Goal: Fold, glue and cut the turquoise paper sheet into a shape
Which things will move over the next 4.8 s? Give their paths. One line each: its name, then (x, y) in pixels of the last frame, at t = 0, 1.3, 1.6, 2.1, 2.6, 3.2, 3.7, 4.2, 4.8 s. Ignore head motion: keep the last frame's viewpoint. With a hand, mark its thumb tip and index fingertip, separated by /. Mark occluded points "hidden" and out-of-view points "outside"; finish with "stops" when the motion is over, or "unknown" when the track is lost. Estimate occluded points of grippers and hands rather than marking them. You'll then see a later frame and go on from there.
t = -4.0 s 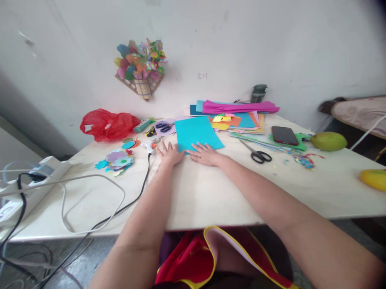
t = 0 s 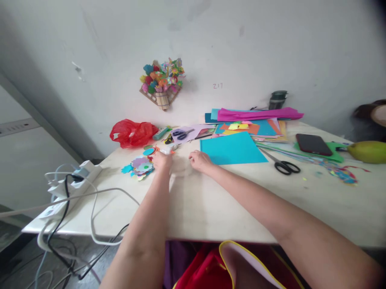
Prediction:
white hot glue gun: (166, 150) (218, 130) (226, 128) (220, 135) (213, 135) stops
left hand: (172, 151)/(163, 154) (207, 140)/(207, 139) (205, 145)/(204, 140) (200, 158)/(201, 151) (196, 158)/(201, 152) (193, 156)/(197, 149) stops

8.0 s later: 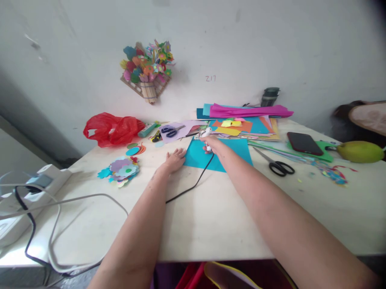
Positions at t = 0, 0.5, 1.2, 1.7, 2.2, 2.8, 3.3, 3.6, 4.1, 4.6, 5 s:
white hot glue gun: (206, 135) (208, 131) (212, 125) (220, 128) (223, 131) (223, 131) (222, 131) (220, 131) (215, 129) (212, 131) (213, 132)
long translucent glue stick: hidden hidden hidden hidden hidden hidden hidden hidden (250, 99) (244, 125) (263, 117)
left hand: (184, 158)/(187, 151) (184, 158)/(187, 151) (211, 145)/(208, 142) (223, 143)/(218, 146) (226, 145)/(221, 149) (227, 145)/(221, 149) (226, 145)/(221, 148) (225, 144)/(219, 148) (220, 141)/(216, 146) (219, 142)/(215, 146) (218, 143)/(214, 151)

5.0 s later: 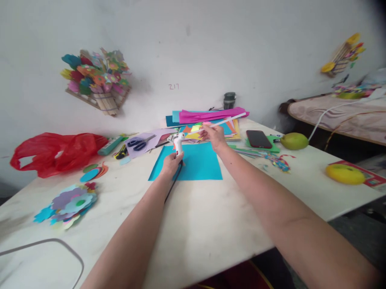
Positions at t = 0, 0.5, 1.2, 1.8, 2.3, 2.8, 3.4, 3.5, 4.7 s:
long translucent glue stick: (220, 123) (213, 127) (208, 145) (208, 143) (209, 139) (212, 140) (212, 142) (212, 142) (210, 134)
left hand: (185, 152)/(183, 160) (185, 152)/(183, 160) (182, 152)/(178, 156) (180, 153)/(176, 157) (182, 151)/(178, 155) (183, 154)/(180, 157) (184, 155)/(180, 157) (184, 155)/(180, 158) (168, 157)/(168, 159)
right hand: (202, 124)/(201, 129) (197, 128)/(197, 133) (193, 131)/(192, 137) (191, 132)/(189, 136) (191, 133)/(188, 137) (192, 133)/(192, 137) (193, 133)/(192, 140) (192, 133)/(192, 140) (172, 140)/(173, 142)

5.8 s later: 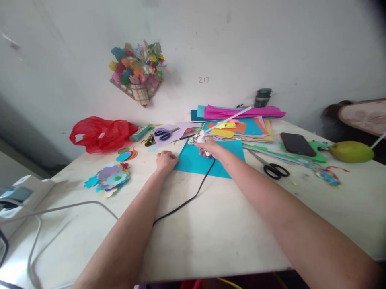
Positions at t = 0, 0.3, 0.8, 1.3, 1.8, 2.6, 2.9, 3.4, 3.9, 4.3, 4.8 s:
left hand: (177, 159)/(176, 159) (177, 159)/(176, 160) (176, 160)/(176, 160) (176, 160)/(176, 160) (176, 160)/(176, 160) (176, 160)/(176, 160) (176, 160)/(176, 160) (176, 160)/(176, 161) (172, 165)/(173, 165) stops

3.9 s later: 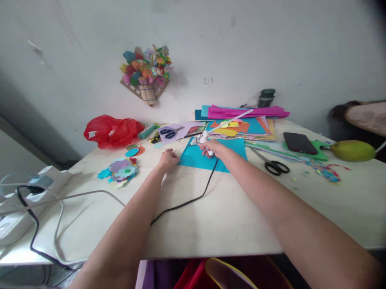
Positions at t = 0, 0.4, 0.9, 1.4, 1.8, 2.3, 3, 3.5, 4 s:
long translucent glue stick: (230, 121) (229, 122) (228, 123) (226, 123) (230, 124) (232, 143) (206, 163) (233, 126) (229, 123)
left hand: (177, 160)/(178, 160) (178, 159)/(179, 159) (177, 161)/(177, 160) (176, 161)/(178, 161) (177, 157)/(177, 157) (198, 138)/(207, 152) (201, 145)/(204, 148) (180, 143)/(180, 151) (175, 161)/(174, 160)

